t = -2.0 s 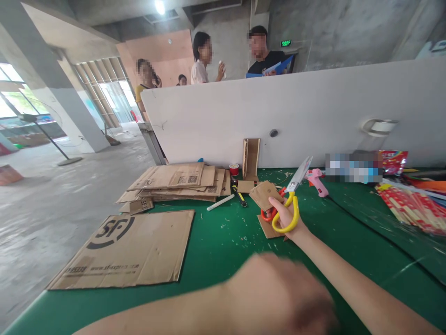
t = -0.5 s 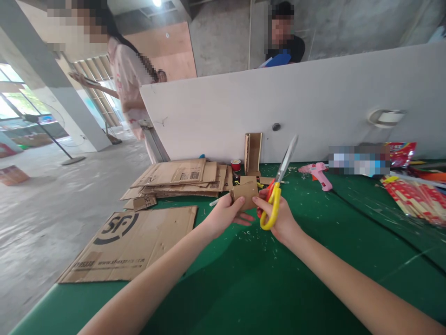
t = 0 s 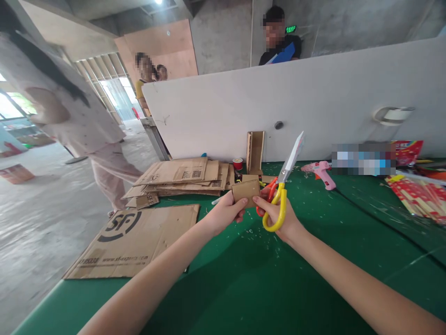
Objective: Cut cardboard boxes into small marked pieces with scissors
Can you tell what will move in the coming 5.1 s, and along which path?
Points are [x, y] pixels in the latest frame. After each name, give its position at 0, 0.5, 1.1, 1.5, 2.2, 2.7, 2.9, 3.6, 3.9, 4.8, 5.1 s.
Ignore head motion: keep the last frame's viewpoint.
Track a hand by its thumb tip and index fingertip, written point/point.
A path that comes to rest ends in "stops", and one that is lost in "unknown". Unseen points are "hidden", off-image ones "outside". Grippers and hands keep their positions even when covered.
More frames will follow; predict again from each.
left hand: [250, 199]/[247, 198] [252, 197]/[248, 196] [252, 199]/[244, 196] [251, 199]/[244, 197] [247, 196]/[242, 197] [249, 197]/[245, 195] [256, 200]/[254, 198] [249, 205]/[244, 210] [252, 196]/[248, 202] [249, 194]/[252, 195] [250, 195]/[253, 193]

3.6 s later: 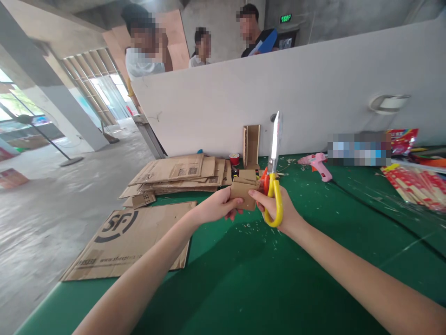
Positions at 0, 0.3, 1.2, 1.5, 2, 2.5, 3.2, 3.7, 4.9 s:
scissors with yellow and red handles: [272, 174] [284, 172] [280, 175] [280, 175] [268, 181] [270, 189] [268, 189] [268, 190] [263, 191]
small stack of cardboard squares: [245, 193] [246, 185] [244, 188] [244, 187] [224, 172] [221, 171] [223, 173] [224, 173] [230, 178]
left hand: [245, 200]/[241, 204] [248, 190]/[245, 196] [245, 188]/[249, 189] [246, 190]/[249, 187] [224, 173]/[227, 174] [221, 173]/[225, 173] [223, 175]/[226, 175] [224, 175]/[227, 176] [230, 181]/[235, 181]
right hand: [247, 192]/[256, 187] [253, 184]/[262, 185] [249, 187]/[259, 189] [250, 186]/[259, 189] [259, 191]/[260, 199] [266, 202]/[268, 204] [263, 205]/[268, 204] [261, 201]/[275, 205] [257, 205]/[268, 206]

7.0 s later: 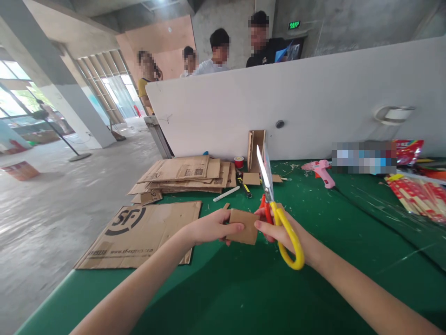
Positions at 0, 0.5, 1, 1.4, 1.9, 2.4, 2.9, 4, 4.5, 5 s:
scissors with yellow and red handles: [271, 200] [279, 196] [278, 206] [271, 207] [270, 208] [271, 209] stops
small stack of cardboard squares: [242, 227] [244, 204] [224, 190] [228, 194] [228, 194] [229, 195] [227, 195] [228, 198] [231, 200] [232, 201]
left hand: [245, 226]/[244, 229] [250, 209]/[250, 206] [228, 192]/[228, 188] [232, 196]/[231, 193] [231, 196]/[232, 193] [232, 197]/[231, 197] [231, 200]/[231, 196] [231, 204]/[235, 196] [235, 206]/[238, 198] [236, 207]/[238, 200]
right hand: [253, 220]/[256, 218] [257, 203]/[261, 210] [275, 224]/[275, 219] [271, 225]/[273, 222] [270, 223]/[273, 224] [269, 223]/[277, 229] [268, 225]/[282, 222] [268, 223]/[288, 222] [267, 224]/[282, 224] [267, 226]/[282, 224]

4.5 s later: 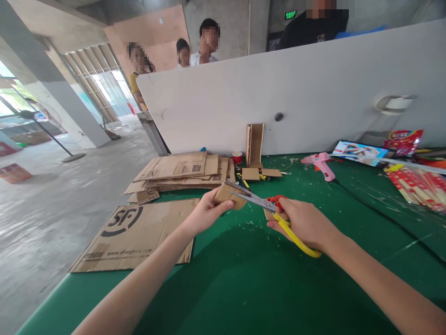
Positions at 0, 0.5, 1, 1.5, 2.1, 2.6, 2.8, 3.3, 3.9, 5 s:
small stack of cardboard squares: [231, 196] [232, 197] [236, 199] [238, 203] [240, 206] [240, 206] [240, 206] [242, 208] [244, 215] [253, 214]
left hand: [236, 202]/[238, 194] [237, 203]/[238, 196] [239, 205]/[241, 195] [242, 207]/[242, 203] [243, 209]/[242, 206] [244, 210]/[244, 207] [244, 211]/[246, 206] [244, 213]/[247, 208] [249, 222]/[247, 214] [259, 212]/[251, 213]
right hand: [268, 220]/[284, 218] [268, 221]/[283, 218] [269, 220]/[286, 221] [266, 222]/[280, 222] [265, 225]/[278, 223] [264, 222]/[282, 224] [265, 224]/[280, 224] [264, 224]/[279, 225] [261, 222]/[274, 229] [260, 211]/[262, 224]

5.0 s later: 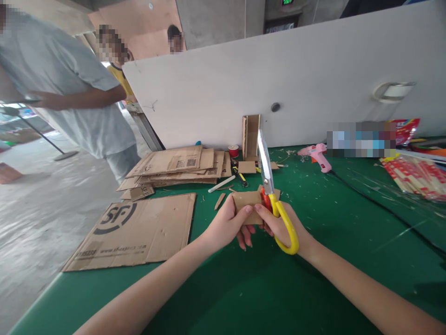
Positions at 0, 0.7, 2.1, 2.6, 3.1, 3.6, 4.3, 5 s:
scissors with yellow and red handles: [270, 194] [266, 194] [264, 201] stops
small stack of cardboard squares: [248, 207] [231, 188] [227, 188] [227, 189] [230, 190] [232, 190] stops
left hand: [254, 204]/[246, 206] [234, 188]/[233, 186] [230, 186]/[230, 180] [230, 188]/[231, 182] [233, 190]/[234, 183] [234, 190]/[235, 183] [235, 192]/[236, 184] [236, 192]/[237, 185]
right hand: [255, 204]/[258, 216] [257, 209]/[260, 210] [260, 219]/[271, 216] [260, 214]/[271, 215] [258, 215]/[271, 217] [256, 217]/[268, 215] [259, 214]/[269, 214] [259, 213]/[267, 214]

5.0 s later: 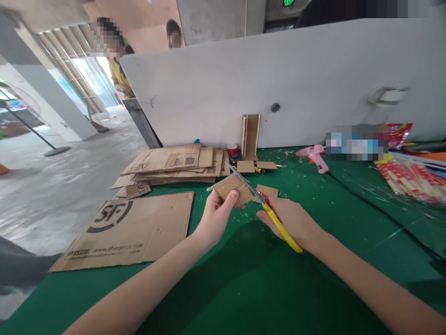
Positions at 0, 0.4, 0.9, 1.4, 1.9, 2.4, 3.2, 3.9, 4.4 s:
scissors with yellow and red handles: [263, 202] [263, 203] [264, 200] [279, 184] [281, 185] [283, 188] [276, 194] [283, 191] [278, 199]
small stack of cardboard squares: [233, 191] [235, 192] [243, 198] [249, 214] [247, 204] [247, 198] [246, 205] [229, 185] [232, 188]
left hand: [236, 191]/[237, 184] [239, 192]/[239, 186] [247, 196]/[246, 191] [255, 216]/[248, 213] [256, 214]/[251, 201] [250, 199]/[250, 195] [251, 210]/[251, 207] [234, 188]/[231, 182] [236, 190]/[234, 184]
right hand: [258, 212]/[266, 214] [258, 212]/[265, 215] [255, 209]/[263, 218] [259, 200]/[259, 204] [257, 199]/[260, 203] [257, 199]/[258, 205] [256, 204]/[261, 206] [279, 210]/[282, 207] [277, 216]/[278, 210]

